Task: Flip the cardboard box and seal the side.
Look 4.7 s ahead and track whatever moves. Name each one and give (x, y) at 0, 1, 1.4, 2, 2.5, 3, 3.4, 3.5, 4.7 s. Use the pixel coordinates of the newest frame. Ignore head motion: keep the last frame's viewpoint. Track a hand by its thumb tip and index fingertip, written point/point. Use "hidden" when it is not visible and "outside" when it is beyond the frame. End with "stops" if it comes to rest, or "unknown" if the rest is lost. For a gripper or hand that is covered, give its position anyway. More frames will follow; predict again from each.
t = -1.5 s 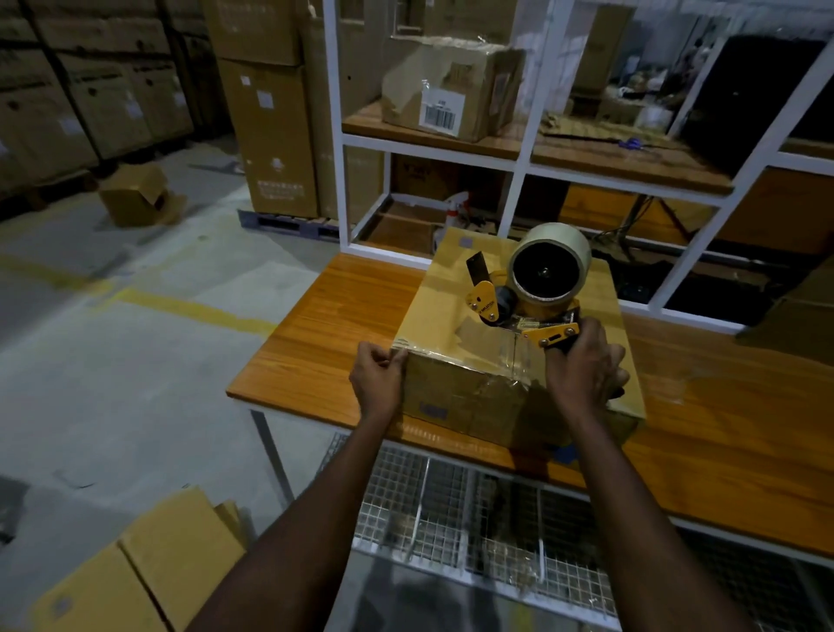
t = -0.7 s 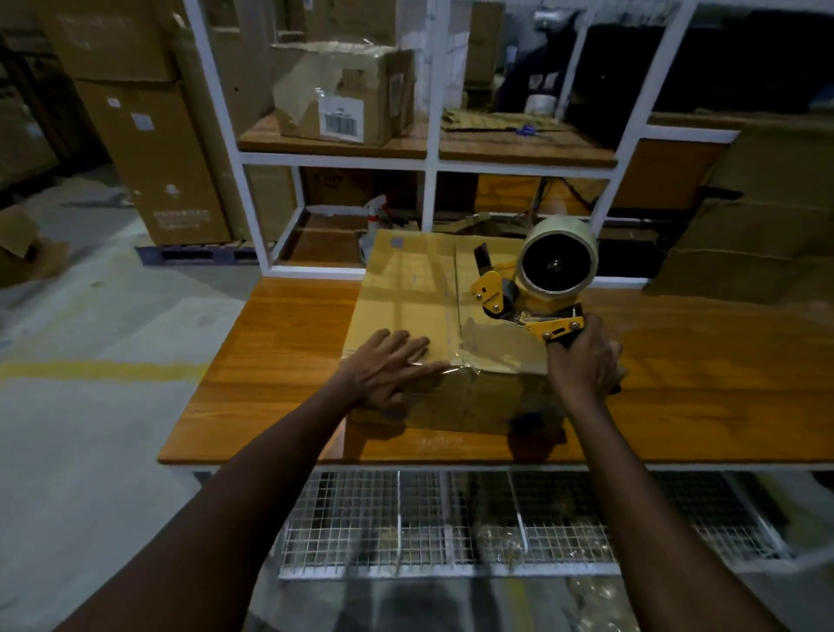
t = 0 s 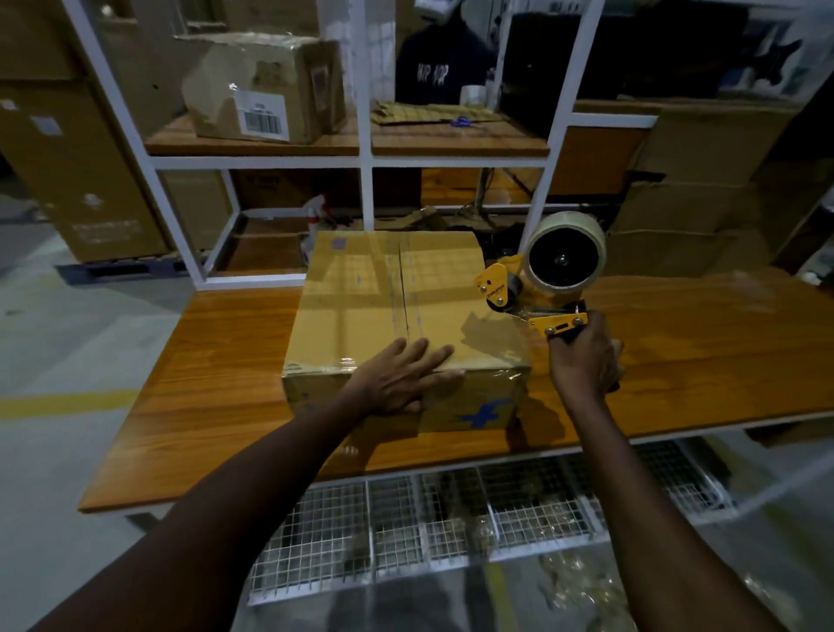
taped brown cardboard box: (404, 326) (431, 321) (438, 324) (427, 329) (383, 346) (351, 345) (339, 349) (335, 348) (315, 354)
yellow tape dispenser with tape roll: (550, 289) (617, 276) (605, 269) (582, 258) (496, 257) (483, 259) (627, 279) (652, 283) (371, 272)
left hand: (429, 404)/(459, 360) (558, 381)/(519, 350) (510, 366)/(514, 337) (510, 380)/(487, 355) (418, 423)/(404, 401) (335, 402)/(294, 376) (485, 338)/(452, 315) (483, 332)/(446, 309) (257, 431)/(241, 398)
right hand: (559, 333)/(577, 323) (621, 318)/(636, 310) (612, 310)/(624, 299) (590, 300)/(602, 287) (508, 299)/(519, 286) (503, 298)/(514, 286) (640, 316)/(655, 304) (665, 322)/(682, 310) (405, 307)/(413, 292)

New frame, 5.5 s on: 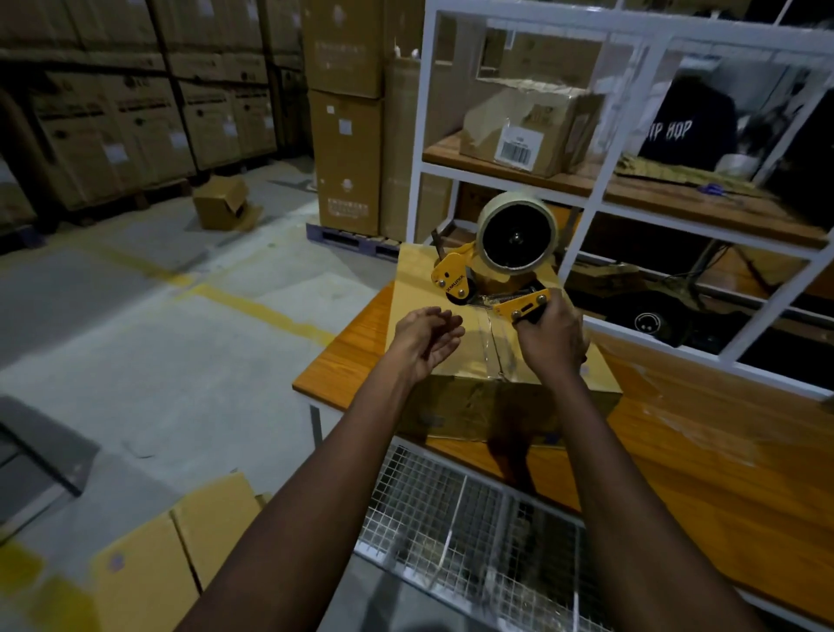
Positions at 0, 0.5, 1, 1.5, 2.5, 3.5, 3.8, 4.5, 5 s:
taped brown cardboard box: (489, 349) (489, 349) (489, 349) (489, 349) (489, 349) (499, 344) (511, 347) (552, 347) (571, 352)
yellow tape dispenser with tape roll: (502, 276) (533, 261) (521, 294) (460, 337) (455, 352) (459, 356) (492, 359) (574, 372) (671, 380)
left hand: (443, 322)/(443, 312) (456, 293)/(468, 301) (441, 323)/(435, 307) (353, 380)/(360, 381) (383, 365)/(366, 367) (403, 406)/(389, 358) (413, 410)/(395, 355) (470, 411)/(439, 362) (497, 405)/(462, 359)
right hand: (520, 313)/(533, 303) (546, 304)/(561, 293) (540, 327)/(554, 315) (496, 360)/(505, 346) (504, 364)/(508, 346) (504, 365)/(509, 346) (529, 371)/(532, 352) (581, 377)/(577, 348) (665, 386)/(659, 359)

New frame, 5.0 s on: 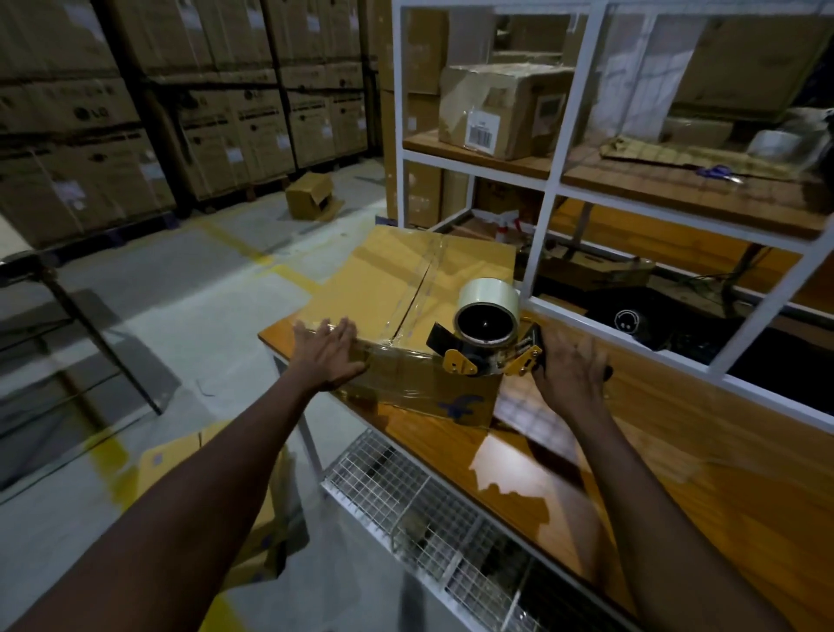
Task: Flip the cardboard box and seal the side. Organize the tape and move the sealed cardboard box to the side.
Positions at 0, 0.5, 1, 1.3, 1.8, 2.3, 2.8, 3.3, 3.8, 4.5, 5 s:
taped brown cardboard box: (410, 313) (420, 314) (426, 317) (429, 317) (423, 314) (418, 314) (416, 312) (405, 310) (384, 302) (377, 302) (378, 303)
yellow tape dispenser with tape roll: (489, 347) (524, 354) (544, 370) (573, 403) (546, 403) (584, 422) (610, 448) (616, 462) (625, 468) stops
left hand: (368, 359)/(352, 318) (416, 381)/(411, 334) (468, 393)/(465, 345) (469, 395)/(463, 346) (475, 401)/(466, 347) (469, 400)/(462, 345) (471, 398)/(461, 346) (465, 394)/(460, 345) (279, 326)/(280, 312) (310, 372)/(300, 331) (305, 325)/(305, 332)
right hand: (541, 367)/(542, 340) (572, 385)/(577, 356) (586, 406)/(598, 380) (615, 439)/(625, 411) (569, 445)/(585, 426) (580, 467)/(602, 462) (613, 497)/(633, 493) (593, 464)/(656, 463) (350, 325)/(365, 313) (339, 324)/(348, 314) (329, 335)/(350, 317)

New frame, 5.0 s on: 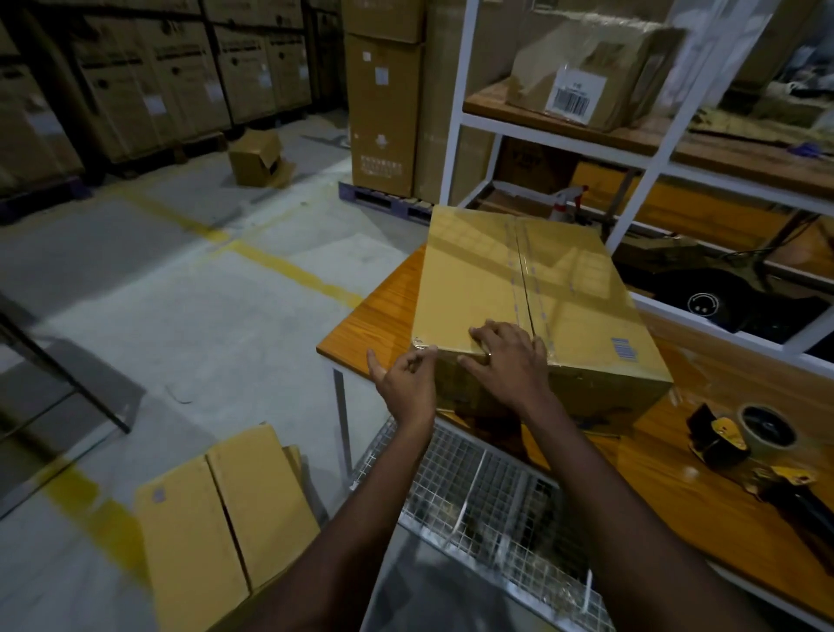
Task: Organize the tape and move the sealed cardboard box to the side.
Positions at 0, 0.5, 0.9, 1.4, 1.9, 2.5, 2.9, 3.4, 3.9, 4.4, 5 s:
taped brown cardboard box: (528, 315) (527, 315) (530, 313) (538, 317) (533, 318) (537, 314) (545, 313) (559, 320) (568, 320) (563, 318) (540, 311)
left hand: (433, 346)/(433, 354) (422, 353)/(392, 336) (450, 353)/(447, 318) (447, 353)/(446, 320) (451, 349)/(444, 317) (625, 387)/(618, 341) (664, 388)/(628, 359) (638, 382)/(626, 346) (636, 384)/(632, 345) (617, 386)/(623, 345) (505, 352)/(485, 310)
right hand: (460, 355)/(472, 329) (460, 357)/(473, 330) (469, 352)/(483, 318) (501, 319)/(524, 286) (598, 349)/(618, 344) (697, 355)/(679, 337) (685, 391)/(662, 358) (658, 382)/(640, 366) (649, 391)/(643, 372) (636, 389)/(642, 371) (621, 396)/(644, 362)

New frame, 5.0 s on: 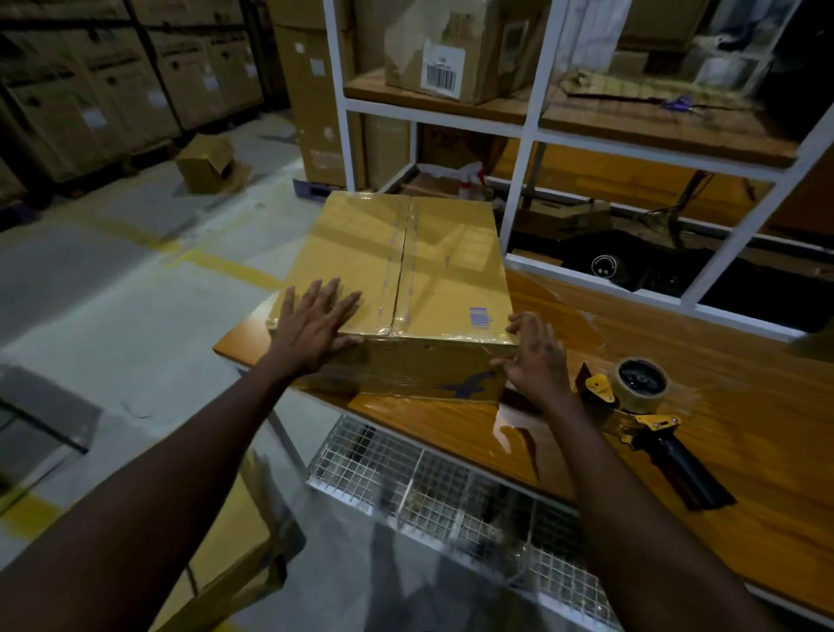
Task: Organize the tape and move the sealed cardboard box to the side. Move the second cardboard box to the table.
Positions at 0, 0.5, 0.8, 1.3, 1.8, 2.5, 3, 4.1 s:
taped brown cardboard box: (401, 289) (368, 287) (369, 283) (373, 287) (583, 278) outside outside hidden
left hand: (362, 333)/(353, 293) (318, 335)/(303, 307) (318, 334)/(303, 308) (334, 362)/(316, 316) (481, 363)/(465, 305) outside outside (29, 506)/(9, 483)
right hand: (490, 364)/(508, 328) (446, 354)/(498, 313) (452, 347)/(519, 304) (440, 357)/(480, 321) (643, 392)/(720, 366) outside outside (129, 440)/(148, 412)

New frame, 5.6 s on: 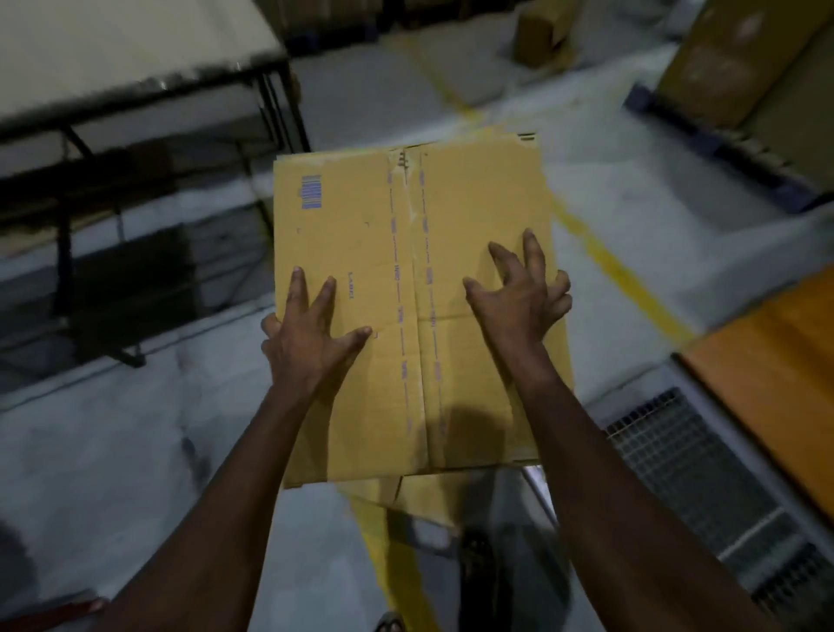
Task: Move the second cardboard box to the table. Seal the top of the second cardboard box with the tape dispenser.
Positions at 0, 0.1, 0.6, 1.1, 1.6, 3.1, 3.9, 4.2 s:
untaped brown cardboard box: (417, 310) (479, 289) hidden outside outside hidden outside outside
left hand: (371, 328)/(328, 278) (387, 306)/(333, 237) outside outside outside unknown
right hand: (467, 280)/(494, 246) (519, 243)/(554, 204) outside outside unknown

